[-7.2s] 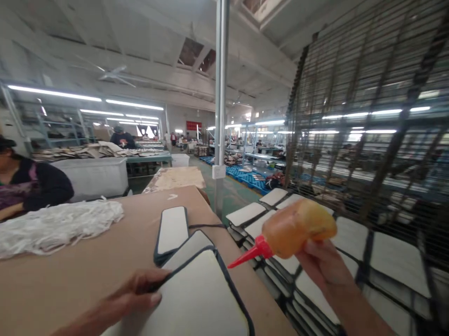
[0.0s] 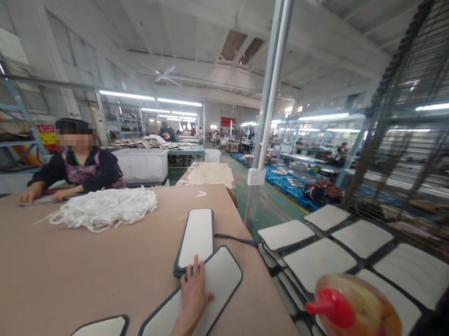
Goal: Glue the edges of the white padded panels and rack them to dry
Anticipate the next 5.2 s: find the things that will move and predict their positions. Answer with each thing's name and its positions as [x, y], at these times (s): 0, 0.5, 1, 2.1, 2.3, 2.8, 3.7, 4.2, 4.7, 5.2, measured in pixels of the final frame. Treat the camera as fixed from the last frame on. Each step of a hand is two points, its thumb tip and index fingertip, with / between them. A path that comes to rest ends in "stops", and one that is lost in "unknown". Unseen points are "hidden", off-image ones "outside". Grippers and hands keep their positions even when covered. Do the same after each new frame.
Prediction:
glue squeeze bottle with red nozzle: hidden [319, 259] [355, 280] [290, 291] [294, 295] [305, 298] [303, 288] [302, 304] [307, 318] [313, 331]
white padded panel with dark edging: [200, 297] [212, 329] outside outside outside outside outside outside outside outside

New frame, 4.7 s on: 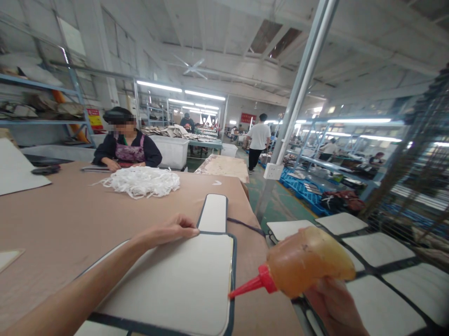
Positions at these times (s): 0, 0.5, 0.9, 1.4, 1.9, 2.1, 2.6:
glue squeeze bottle with red nozzle: [305, 262] [308, 270] [312, 267] [309, 257] [294, 245] [286, 245] [279, 250]
white padded panel with dark edging: [167, 282] [165, 279] [173, 272] [190, 266] [191, 265] [190, 267] [188, 270]
left hand: [203, 232]/[189, 240] [199, 230]/[189, 238] [194, 223]/[188, 230] [193, 228]/[192, 236] stops
right hand: [311, 271]/[304, 251] [313, 278]/[307, 253] [314, 277]/[320, 250] [310, 265]/[325, 240] [295, 251]/[308, 229] [289, 253]/[299, 232] [284, 257]/[289, 231]

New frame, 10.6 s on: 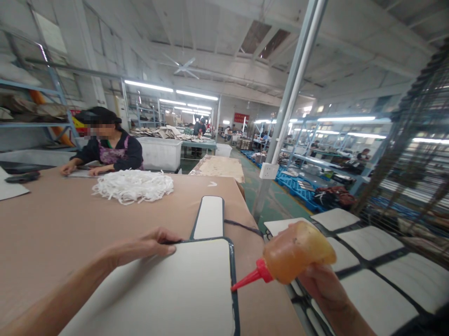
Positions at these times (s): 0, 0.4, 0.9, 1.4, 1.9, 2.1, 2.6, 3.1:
glue squeeze bottle with red nozzle: [295, 253] [296, 258] [297, 262] [298, 259] [293, 255] [288, 255] [281, 259] [274, 270]
white padded panel with dark edging: [161, 291] [158, 296] [155, 292] [167, 279] [186, 272] [189, 270] [189, 273] [184, 278]
left hand: [178, 251]/[188, 245] [176, 251]/[187, 245] [174, 247]/[189, 245] [174, 246]/[186, 242] [184, 246]/[194, 241] [187, 246]/[195, 243] [189, 242]/[195, 242] [191, 236]/[196, 238]
right hand: [304, 263]/[298, 241] [300, 270]/[295, 245] [299, 273]/[295, 249] [299, 272]/[304, 246] [294, 264]/[304, 242] [289, 264]/[300, 243] [282, 270]/[290, 247] [275, 281]/[282, 253]

